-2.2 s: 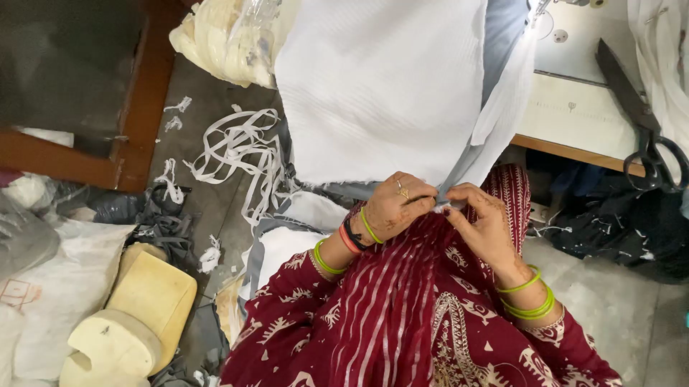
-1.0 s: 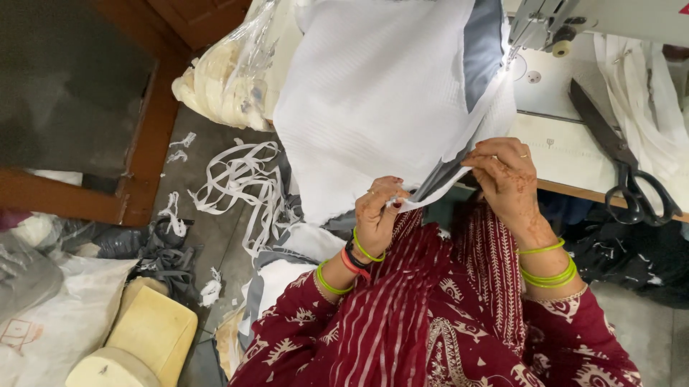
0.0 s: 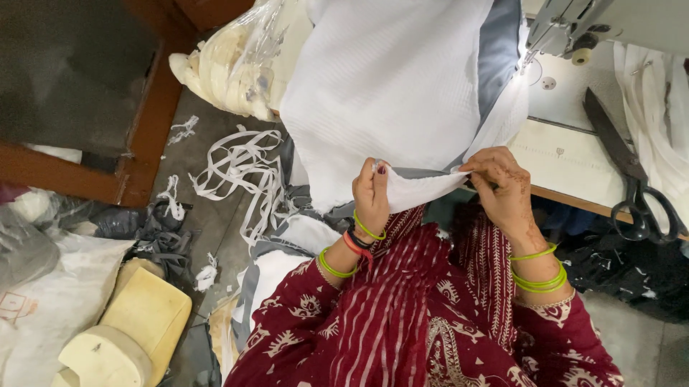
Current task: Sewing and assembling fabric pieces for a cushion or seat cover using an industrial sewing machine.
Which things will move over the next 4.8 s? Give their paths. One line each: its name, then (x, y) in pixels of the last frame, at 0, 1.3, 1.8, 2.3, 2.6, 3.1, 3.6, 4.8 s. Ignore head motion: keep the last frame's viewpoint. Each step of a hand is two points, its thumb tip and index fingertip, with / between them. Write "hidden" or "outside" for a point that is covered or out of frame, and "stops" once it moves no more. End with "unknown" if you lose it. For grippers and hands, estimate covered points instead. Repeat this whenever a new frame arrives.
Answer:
white and grey fabric cover: (401, 91) (393, 98) (392, 101) (398, 102) (397, 105) (395, 95) (401, 84) (392, 80)
left hand: (381, 165)/(387, 174) (418, 237)/(406, 228) (427, 251)/(412, 243) (421, 242)/(406, 227) (413, 222)/(398, 214) (405, 188)/(401, 171) (456, 183)/(466, 172) (449, 195)/(453, 193)
right hand: (471, 177)/(463, 168) (472, 187)/(468, 183) (467, 182)/(468, 178) (467, 177)/(469, 177) (474, 182)/(476, 179) (468, 181)/(472, 179) (467, 183)/(472, 184) (406, 200)/(403, 188)

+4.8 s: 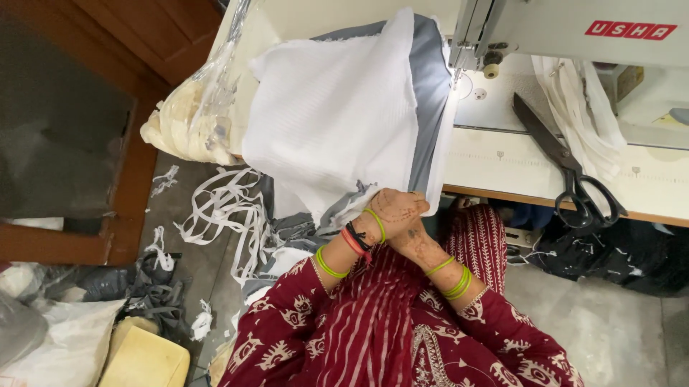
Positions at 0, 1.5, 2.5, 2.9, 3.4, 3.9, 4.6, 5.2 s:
white and grey fabric cover: (349, 116) (346, 109) (336, 95) (330, 94) (323, 89) (320, 86) (315, 90) (306, 89)
left hand: (416, 214)/(420, 211) (429, 194)/(428, 193) (428, 153)/(431, 150) (431, 138)/(433, 135) (436, 120)/(436, 116) (439, 114)/(435, 114) (443, 106)/(437, 108) (443, 99)/(439, 99)
right hand: (383, 223)/(379, 212) (422, 267)/(406, 250) (424, 267)/(413, 250) (424, 268)/(413, 251) (427, 268)/(414, 251) (427, 268)/(416, 251) (422, 272)/(411, 255) (447, 253)/(436, 237)

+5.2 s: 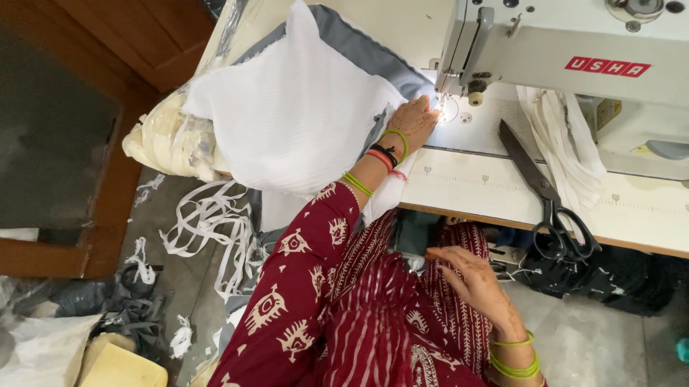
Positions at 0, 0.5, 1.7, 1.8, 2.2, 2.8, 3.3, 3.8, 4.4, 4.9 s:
white and grey fabric cover: (301, 108) (304, 111) (303, 114) (302, 115) (302, 129) (319, 160) (316, 160) (318, 174) (344, 213) (345, 211)
large black tailor scissors: (548, 193) (546, 194) (451, 175) (449, 176) (489, 190) (529, 200) stops
left hand: (433, 122)/(430, 121) (440, 104)/(433, 102) (429, 110)/(426, 109) (429, 109)/(426, 109) (415, 172)/(412, 164) (382, 249)/(377, 238) (388, 259)/(393, 234) (398, 272)/(404, 266) (411, 295)/(409, 289) (408, 297)/(410, 286)
right hand: (438, 272)/(428, 256) (554, 231)/(561, 217) (478, 188)/(452, 202) (475, 186)/(451, 200) (495, 226)/(493, 223) (430, 257)/(436, 241) (410, 254)/(411, 253) (425, 295)/(423, 293) (429, 293)/(427, 293) (417, 303)/(414, 283)

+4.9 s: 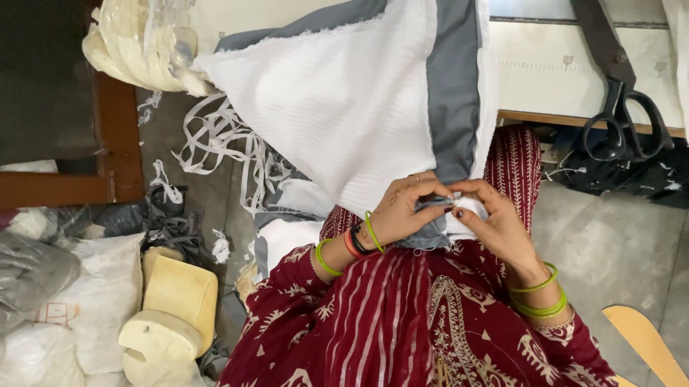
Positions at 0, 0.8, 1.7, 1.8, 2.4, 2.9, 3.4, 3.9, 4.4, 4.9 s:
small metal zipper slider: hidden hidden hidden hidden hidden (683, 56) (495, 176) (483, 185) (474, 202) (474, 201)
left hand: (445, 208)/(448, 197) (447, 202)/(448, 195) (463, 203)/(462, 197) (460, 204)/(460, 197) (452, 211)/(451, 204) (459, 214)/(460, 206) (448, 216)/(451, 207) stops
right hand: (455, 213)/(453, 191) (461, 210)/(456, 205) (658, 93)/(649, 72) outside outside outside (498, 175)/(496, 168) (486, 185)/(473, 167) (482, 204)/(479, 194) (485, 199)/(480, 194)

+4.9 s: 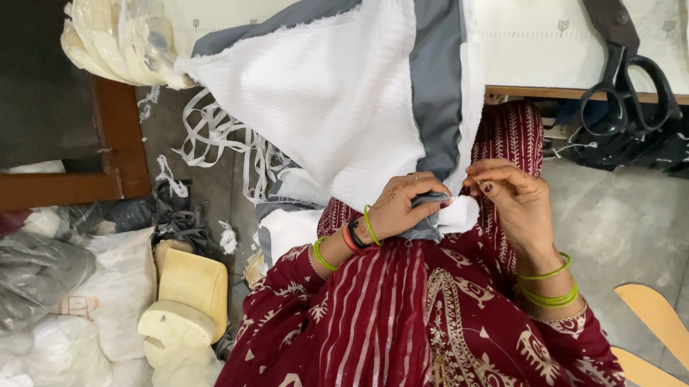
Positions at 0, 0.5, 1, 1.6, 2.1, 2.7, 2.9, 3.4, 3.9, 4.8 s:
small metal zipper slider: (472, 186) (460, 194) (462, 193) (457, 200) (455, 199) (452, 196) (452, 195) (445, 192) (438, 190) (439, 196)
left hand: (443, 206)/(447, 194) (443, 206)/(451, 194) (445, 203)/(449, 191) (445, 206)/(452, 196) (444, 204)/(449, 195) (445, 203)/(450, 195) (443, 202)/(448, 193) (438, 196)/(441, 188) (430, 192)/(436, 181) (428, 195)/(438, 184)
right hand: (483, 183)/(477, 178) (467, 196)/(464, 189) (472, 191)/(470, 185) (467, 200)/(462, 194) (466, 197)/(463, 192) (462, 197)/(457, 188) (465, 197)/(460, 187) (455, 201)/(454, 196) (447, 204)/(446, 183) (454, 203)/(454, 189)

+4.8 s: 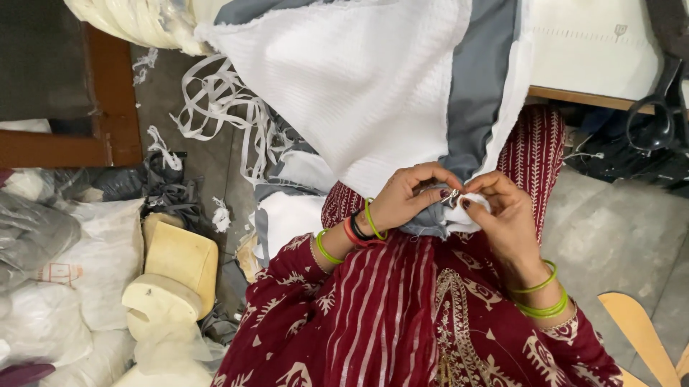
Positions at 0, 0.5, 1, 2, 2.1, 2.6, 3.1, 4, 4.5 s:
right hand: (468, 206)/(469, 191) (465, 209)/(470, 189) (465, 214)/(468, 191) (463, 216)/(466, 189) (463, 216)/(465, 189) (464, 206)/(475, 190) (467, 207)/(479, 192) (460, 207)/(479, 202) (460, 203)/(480, 202)

